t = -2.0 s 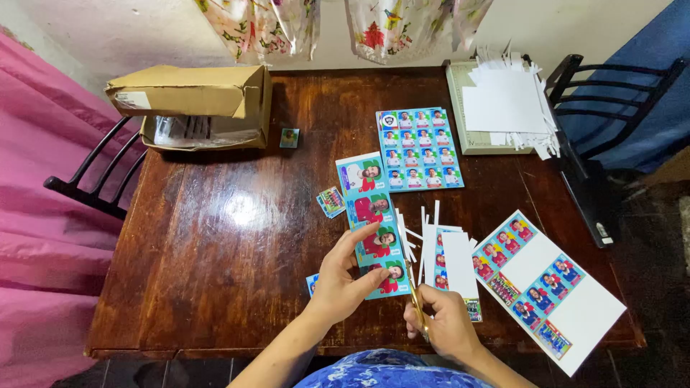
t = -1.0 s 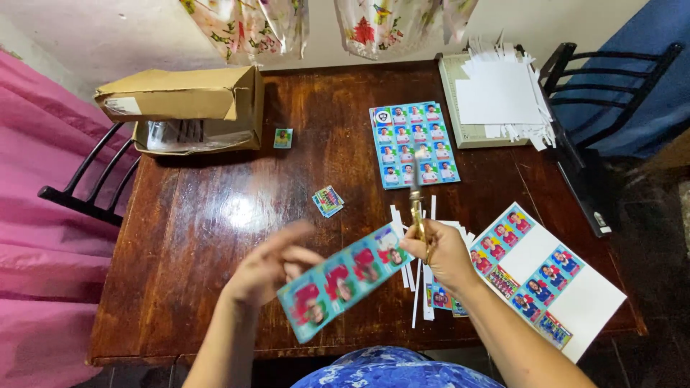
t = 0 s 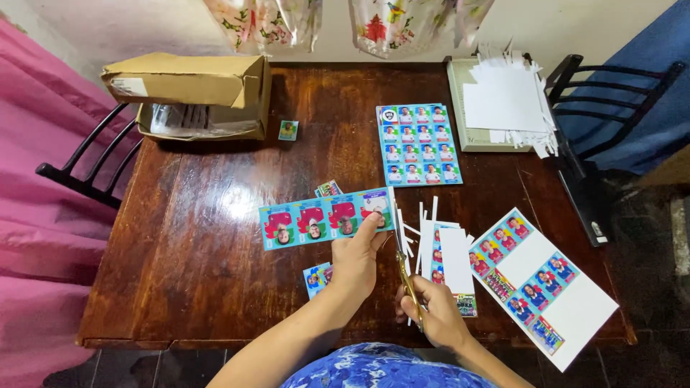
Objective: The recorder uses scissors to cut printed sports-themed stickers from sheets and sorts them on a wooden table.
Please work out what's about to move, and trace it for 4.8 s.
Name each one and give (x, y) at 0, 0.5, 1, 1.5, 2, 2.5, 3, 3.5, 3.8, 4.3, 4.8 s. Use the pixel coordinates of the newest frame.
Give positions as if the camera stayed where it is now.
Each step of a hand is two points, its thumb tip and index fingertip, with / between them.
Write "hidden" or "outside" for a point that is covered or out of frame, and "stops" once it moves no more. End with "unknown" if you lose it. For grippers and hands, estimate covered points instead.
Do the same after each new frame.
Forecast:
gold-handled scissors: (402, 262) (401, 262) (402, 262) (401, 262) (397, 261) (398, 262) (400, 262) (406, 259) (426, 216) (422, 173) (433, 247)
strip of player stickers: (327, 220) (327, 220) (327, 220) (327, 220) (325, 222) (327, 222) (332, 225) (341, 226) (345, 228) (365, 251) (376, 287)
left hand: (372, 217)/(373, 214) (374, 218)/(374, 214) (374, 220)/(375, 216) (374, 219)/(376, 217) (371, 220)/(376, 218) (373, 222)/(377, 219) (375, 226)/(380, 225) (382, 227)/(385, 224) (389, 234)/(394, 233) (277, 263)/(280, 223) (368, 283)/(370, 243)
right hand: (401, 298)/(402, 302) (403, 297)/(402, 305) (405, 298)/(403, 307) (403, 298)/(401, 305) (396, 298)/(398, 306) (394, 299)/(397, 309) (394, 298)/(399, 307) (399, 294)/(401, 304) (407, 250)/(407, 250) (423, 216)/(425, 213) (428, 277)/(430, 283)

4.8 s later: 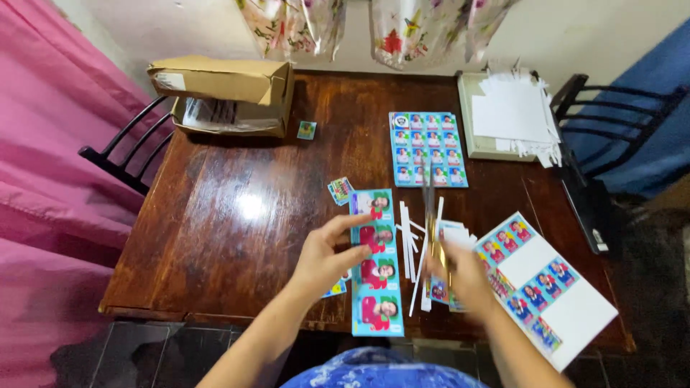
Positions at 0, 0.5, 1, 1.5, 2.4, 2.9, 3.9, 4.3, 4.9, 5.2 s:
gold-handled scissors: (432, 232) (425, 285) (423, 282) (424, 269) (422, 271) (421, 275) (421, 275) (421, 275) (432, 252) (432, 241)
strip of player stickers: (376, 262) (400, 265) (396, 260) (401, 255) (401, 254) (400, 256) (400, 260) (400, 260) (389, 251) (370, 231)
left hand: (369, 257)/(373, 222) (393, 257)/(389, 222) (389, 251)/(387, 218) (393, 245)/(393, 212) (395, 247)/(393, 212) (396, 248)/(393, 214) (396, 252)/(394, 217) (396, 253)/(394, 218) (382, 243)/(374, 210) (364, 228)/(322, 192)
right hand: (426, 259)/(428, 267) (425, 299)/(434, 312) (421, 292)/(409, 296) (428, 284)/(410, 280) (422, 290)/(414, 297) (415, 288)/(413, 295) (416, 291)/(419, 302) (414, 292)/(421, 305) (423, 283)/(423, 295) (412, 281)/(415, 276)

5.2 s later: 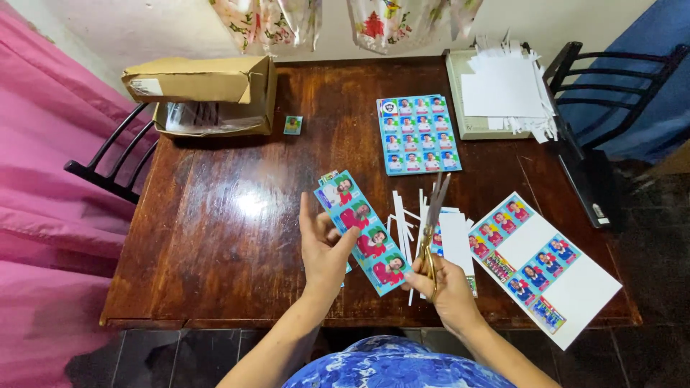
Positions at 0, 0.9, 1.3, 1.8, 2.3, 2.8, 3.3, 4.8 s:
gold-handled scissors: (428, 237) (401, 264) (358, 261) (343, 228) (389, 231) (401, 274) (420, 263) (342, 228)
strip of player stickers: (362, 233) (302, 235) (293, 214) (290, 185) (311, 175) (362, 169) (371, 183) (298, 196)
left hand: (355, 230)/(310, 195) (309, 239)/(316, 235) (300, 210)/(308, 201) (295, 184)/(304, 180) (312, 177)/(321, 170) (364, 174)/(375, 165) (374, 186)/(379, 181) (303, 197)/(310, 192)
right hand: (409, 279)/(412, 273) (407, 283)/(400, 292) (364, 289)/(369, 296) (348, 252)/(353, 262) (399, 248)/(380, 257) (412, 289)/(399, 304) (447, 281)/(414, 297) (345, 257)/(350, 264)

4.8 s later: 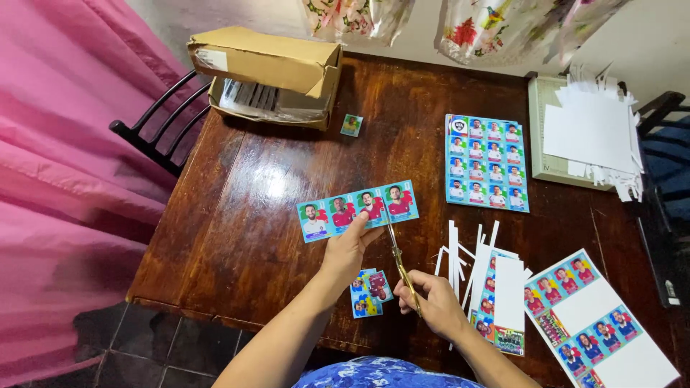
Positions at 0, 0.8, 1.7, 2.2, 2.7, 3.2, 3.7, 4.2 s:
gold-handled scissors: (397, 254) (404, 253) (403, 254) (403, 256) (394, 249) (387, 237) (402, 234) (436, 225)
strip of player stickers: (357, 211) (368, 214) (369, 215) (367, 215) (360, 215) (345, 212) (338, 221) (375, 235)
left hand: (362, 214)/(370, 209) (372, 217)/(384, 214) (373, 218)/(384, 215) (372, 218)/(382, 213) (366, 217)/(374, 214) (361, 213)/(368, 212) (356, 221)/(359, 218) (365, 240)/(370, 237)
right hand: (398, 289)/(398, 295) (403, 288)/(404, 293) (400, 288)/(402, 296) (400, 288)/(403, 296) (392, 283)/(394, 290) (385, 263)/(388, 275) (392, 258)/(392, 266) (421, 251)/(422, 253)

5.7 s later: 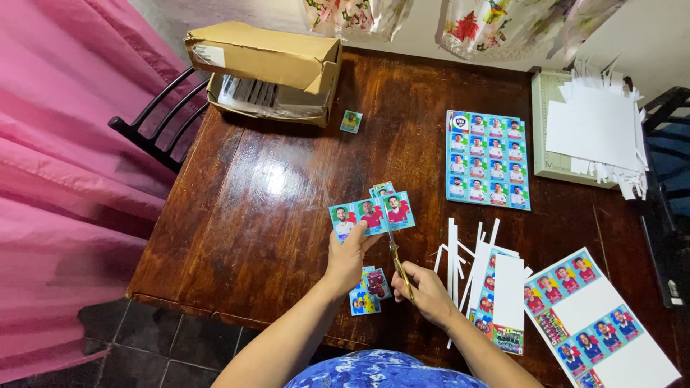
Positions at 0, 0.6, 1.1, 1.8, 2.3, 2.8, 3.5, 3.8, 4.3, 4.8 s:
gold-handled scissors: (394, 249) (393, 248) (391, 247) (386, 239) (397, 235) (426, 233) (398, 261) stops
strip of player stickers: (371, 217) (371, 215) (367, 215) (357, 216) (350, 232) (382, 232) (385, 221) stops
left hand: (362, 220)/(369, 215) (363, 220)/(371, 214) (361, 219)/(368, 214) (359, 215)/(365, 211) (355, 233)/(358, 228) (365, 239)/(368, 243) (367, 228)/(367, 234) stops
right hand: (392, 280)/(397, 286) (393, 279)/(398, 287) (391, 277)/(394, 286) (384, 263)/(386, 275) (390, 261)/(389, 267) (418, 260)/(416, 266) (397, 294)/(400, 300) stops

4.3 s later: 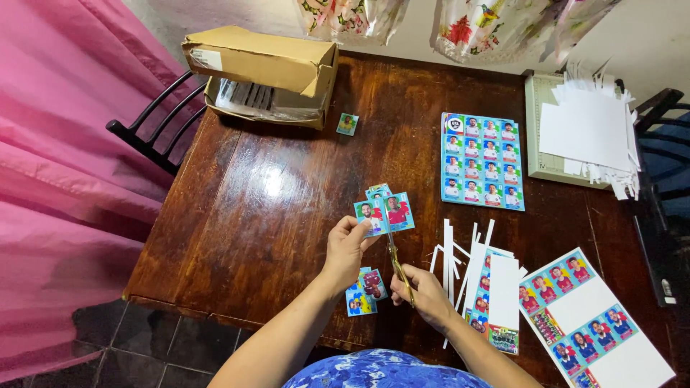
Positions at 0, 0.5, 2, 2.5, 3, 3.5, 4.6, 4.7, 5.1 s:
gold-handled scissors: (392, 251) (393, 251) (382, 240) (386, 232) (455, 276) (455, 309) (449, 300) (450, 298) (466, 303)
strip of player stickers: (384, 214) (382, 215) (361, 214) (358, 209) (386, 202) stops
maroon-shirted player sticker: (373, 285) (373, 285) (373, 285) (373, 285) (373, 285) (389, 291) (430, 260) (443, 257) (467, 262)
left hand: (366, 221)/(367, 226) (367, 220)/(367, 226) (364, 232)/(346, 184) (361, 225)/(346, 181) (363, 225)/(357, 192) (368, 298)/(374, 263) (422, 250)/(422, 249) (432, 246)/(432, 244) (451, 247)/(455, 243)
right hand: (392, 282)/(396, 289) (393, 282)/(397, 289) (382, 259)/(387, 273) (385, 253)/(390, 266) (450, 301)/(449, 311) (455, 338)/(459, 347) (446, 343)/(445, 343) (450, 343)/(446, 341) (471, 352)/(466, 342)

